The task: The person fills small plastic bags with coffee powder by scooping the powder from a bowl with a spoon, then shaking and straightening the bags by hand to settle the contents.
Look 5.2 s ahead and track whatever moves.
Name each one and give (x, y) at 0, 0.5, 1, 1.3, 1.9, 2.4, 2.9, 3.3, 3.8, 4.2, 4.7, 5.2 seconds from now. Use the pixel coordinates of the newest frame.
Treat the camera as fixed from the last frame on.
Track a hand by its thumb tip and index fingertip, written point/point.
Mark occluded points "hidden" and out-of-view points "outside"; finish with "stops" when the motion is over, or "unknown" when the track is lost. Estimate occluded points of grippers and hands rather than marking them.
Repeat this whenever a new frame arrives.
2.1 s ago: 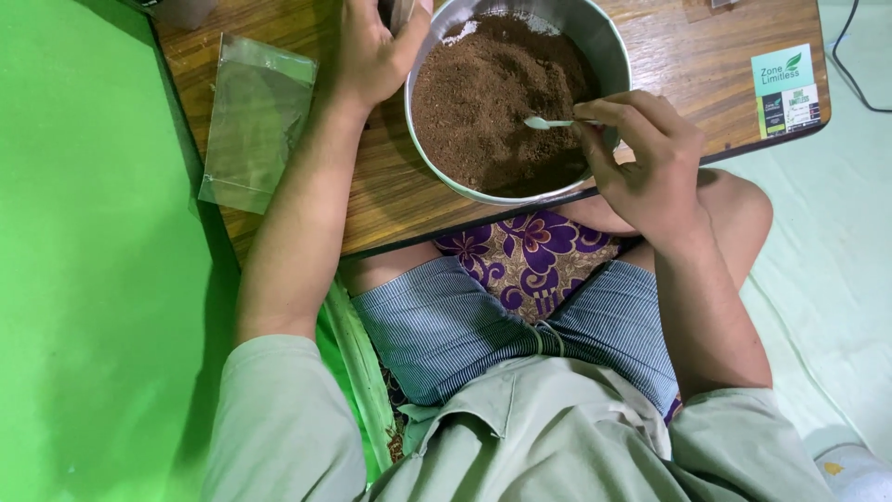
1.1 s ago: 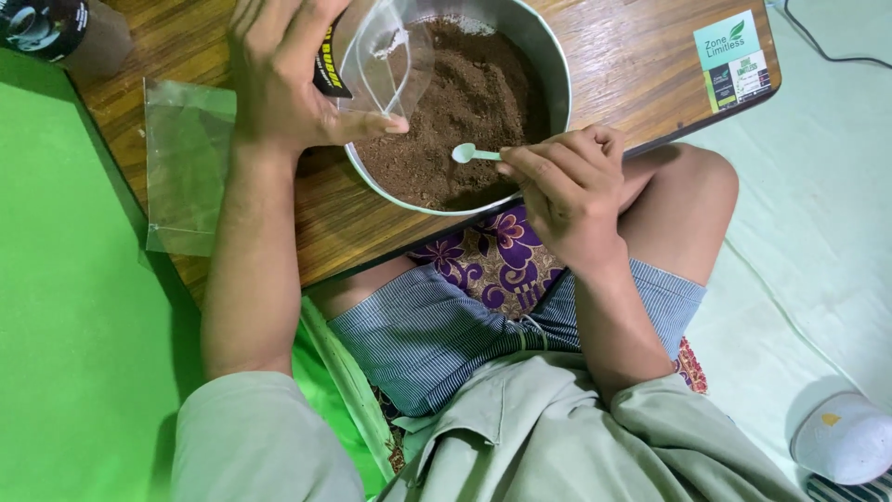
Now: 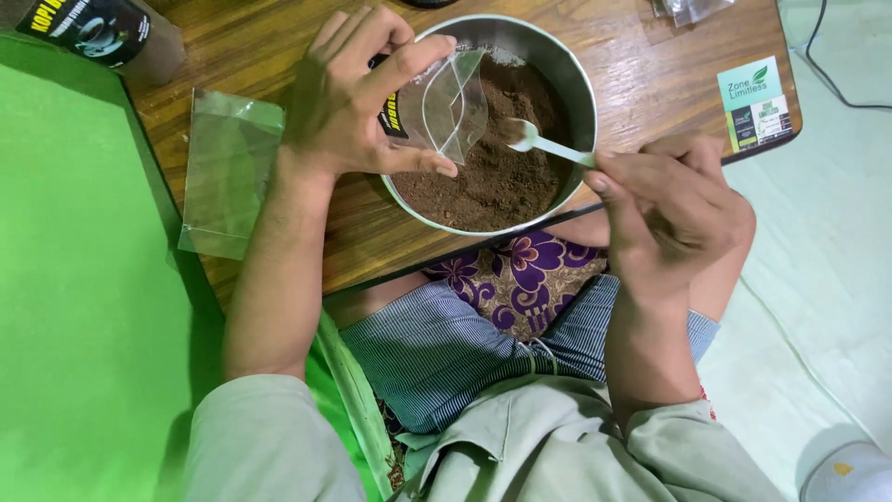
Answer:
small pale green plastic spoon: (555, 148) (553, 129) (504, 150) (536, 146) (449, 113) (508, 140) (535, 134) (462, 110) (540, 129) (494, 153) (540, 140) (448, 117)
clear zip bag with black and yellow label: (431, 109) (417, 96) (419, 95) (418, 95) (419, 95) (414, 89) (416, 97) stops
left hand: (460, 166)/(451, 43) (453, 152)/(439, 31) (457, 144)/(439, 32) (452, 145)/(438, 34) (460, 148)/(440, 36) (449, 141)/(433, 36) (455, 144)/(439, 39) (456, 147)/(443, 35) (451, 142)/(439, 35) (455, 144)/(443, 33) (459, 145)/(447, 35) (464, 148)/(452, 34)
right hand: (575, 178)/(596, 161) (590, 154)/(578, 152) (525, 149)/(519, 142) (566, 151)/(578, 135) (486, 137)/(473, 128) (535, 143)/(521, 134) (564, 142)/(576, 123) (507, 127)/(497, 119) (580, 145)/(572, 132) (520, 161)/(509, 142) (580, 146)/(587, 128) (493, 146)/(468, 126)

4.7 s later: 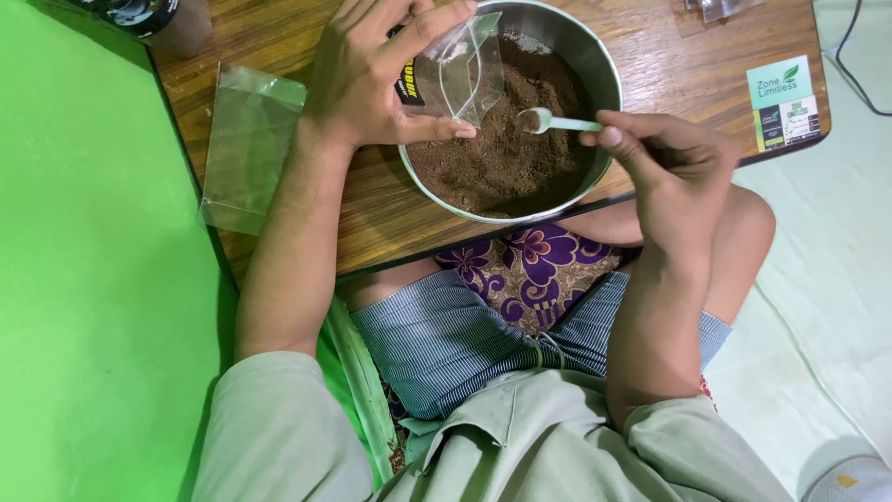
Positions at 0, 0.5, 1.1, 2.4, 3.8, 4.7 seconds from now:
small pale green plastic spoon: (564, 124) (473, 93) (498, 144) (531, 102) (557, 129) (478, 149)
right hand: (605, 131)/(613, 113) (517, 125)/(494, 103) (533, 163)/(513, 142) (565, 115)/(555, 99) (588, 142)/(596, 124) (511, 156)/(505, 148)

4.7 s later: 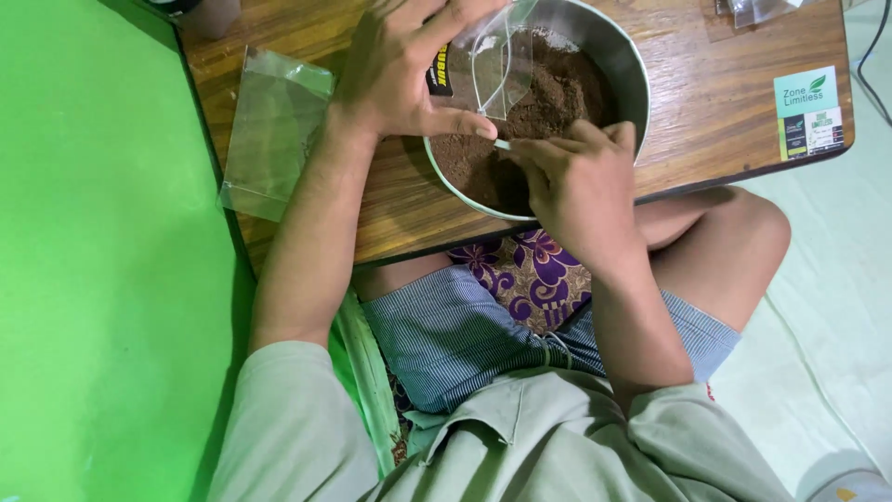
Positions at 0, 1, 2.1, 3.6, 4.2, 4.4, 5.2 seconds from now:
small pale green plastic spoon: (503, 144) (555, 94) (533, 143) (564, 124) (515, 81) (505, 80) (528, 144)
right hand: (536, 152)/(530, 143) (591, 117)/(586, 110) (567, 151)/(554, 132) (585, 138)/(583, 117) (553, 103)/(526, 99) (552, 109)/(525, 93) (549, 162)/(538, 142)

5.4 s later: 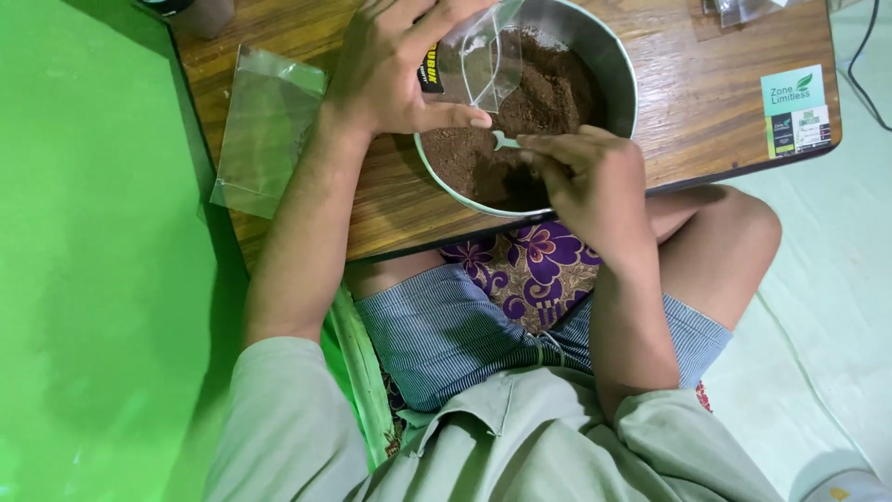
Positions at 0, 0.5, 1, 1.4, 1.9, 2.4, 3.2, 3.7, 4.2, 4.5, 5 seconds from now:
small pale green plastic spoon: (510, 142) (520, 89) (478, 151) (518, 136) (565, 122) (553, 109) (520, 138) (502, 87) (503, 171) (498, 156) (559, 136)
clear zip bag with black and yellow label: (467, 63) (461, 70) (462, 64) (461, 63) (459, 74) (455, 72) (456, 68) (457, 72) (349, 8) (290, 83) (381, 152)
left hand: (490, 119)/(497, 1) (491, 128)/(496, 6) (490, 124)/(493, 3) (489, 125)/(494, 2) (487, 132)/(491, 9) (484, 128)/(488, 7) (483, 126)/(488, 9) (495, 132)/(494, 10) (398, 33)/outside (353, 103)/(270, 28) (443, 138)/(357, 125)
right hand: (534, 155)/(527, 135) (555, 115)/(542, 96) (516, 167)/(499, 150) (538, 153)/(529, 132) (589, 137)/(599, 118) (584, 142)/(566, 119) (542, 153)/(541, 136) (552, 119)/(529, 110) (523, 175)/(526, 163) (522, 169)/(515, 158) (573, 153)/(588, 159)

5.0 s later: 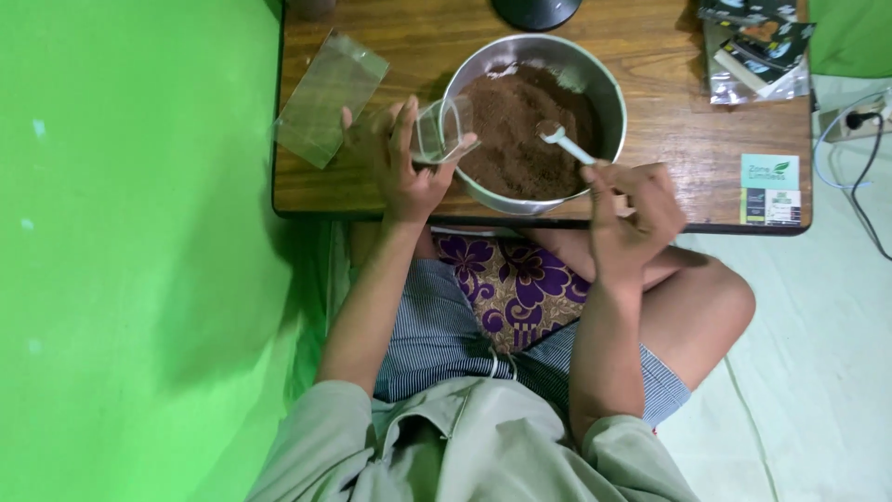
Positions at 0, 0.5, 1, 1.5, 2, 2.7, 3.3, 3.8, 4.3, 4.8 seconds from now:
small pale green plastic spoon: (573, 149) (517, 138) (549, 157) (595, 133) (504, 144) (548, 142) (569, 140) (628, 129) (549, 142) (572, 142)
clear zip bag with black and yellow label: (429, 132) (443, 134) (456, 142) (457, 136) (457, 136) (462, 135) stops
left hand: (480, 137)/(418, 102) (492, 142)/(428, 101) (498, 152)/(446, 106) (497, 159)/(449, 103) (494, 162)/(446, 105) (496, 163)/(451, 103) (502, 163)/(456, 104) (506, 157)/(460, 100) (503, 158)/(457, 99) (501, 164)/(456, 101)
right hand: (582, 167)/(594, 171) (551, 154)/(546, 157) (579, 167)/(559, 149) (617, 140)/(628, 127) (543, 160)/(525, 151) (568, 155)/(567, 146) (594, 152)/(606, 150) (649, 147)/(652, 140) (563, 159)/(565, 140) (595, 162)/(605, 147)

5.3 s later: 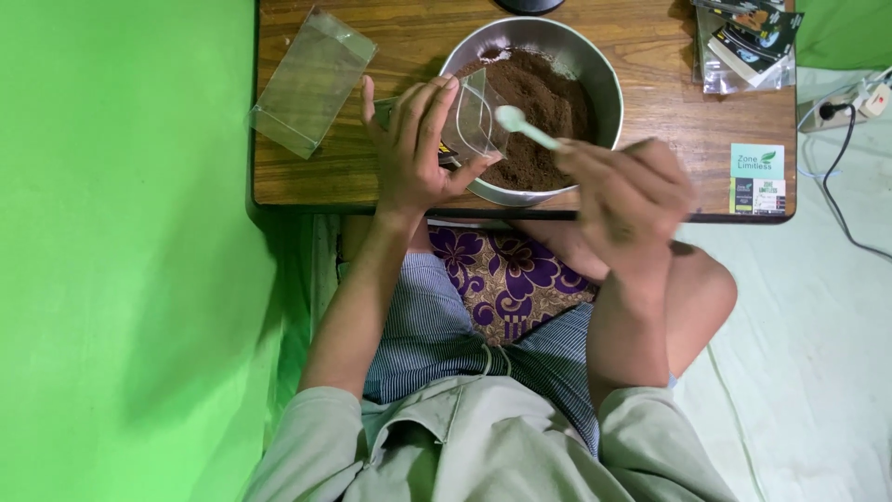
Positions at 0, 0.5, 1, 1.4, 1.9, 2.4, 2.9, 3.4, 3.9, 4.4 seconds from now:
small pale green plastic spoon: (534, 132) (497, 145) (555, 139) (523, 120) (531, 134) (553, 134) (574, 107) (558, 115) (527, 137) (564, 125)
left hand: (498, 154)/(455, 84) (488, 148)/(439, 79) (491, 147)/(438, 76) (492, 150)/(443, 80) (486, 146)/(436, 76) (486, 145)/(433, 77) (491, 145)/(438, 79) (495, 144)/(442, 79) stops
right hand: (576, 157)/(562, 160) (529, 158)/(515, 142) (578, 154)/(590, 139) (563, 138)/(551, 143) (558, 144)/(547, 136) (577, 154)/(584, 134) (598, 124)/(617, 113) (597, 126)/(576, 125) (557, 146)/(546, 131) (595, 132)/(603, 123)

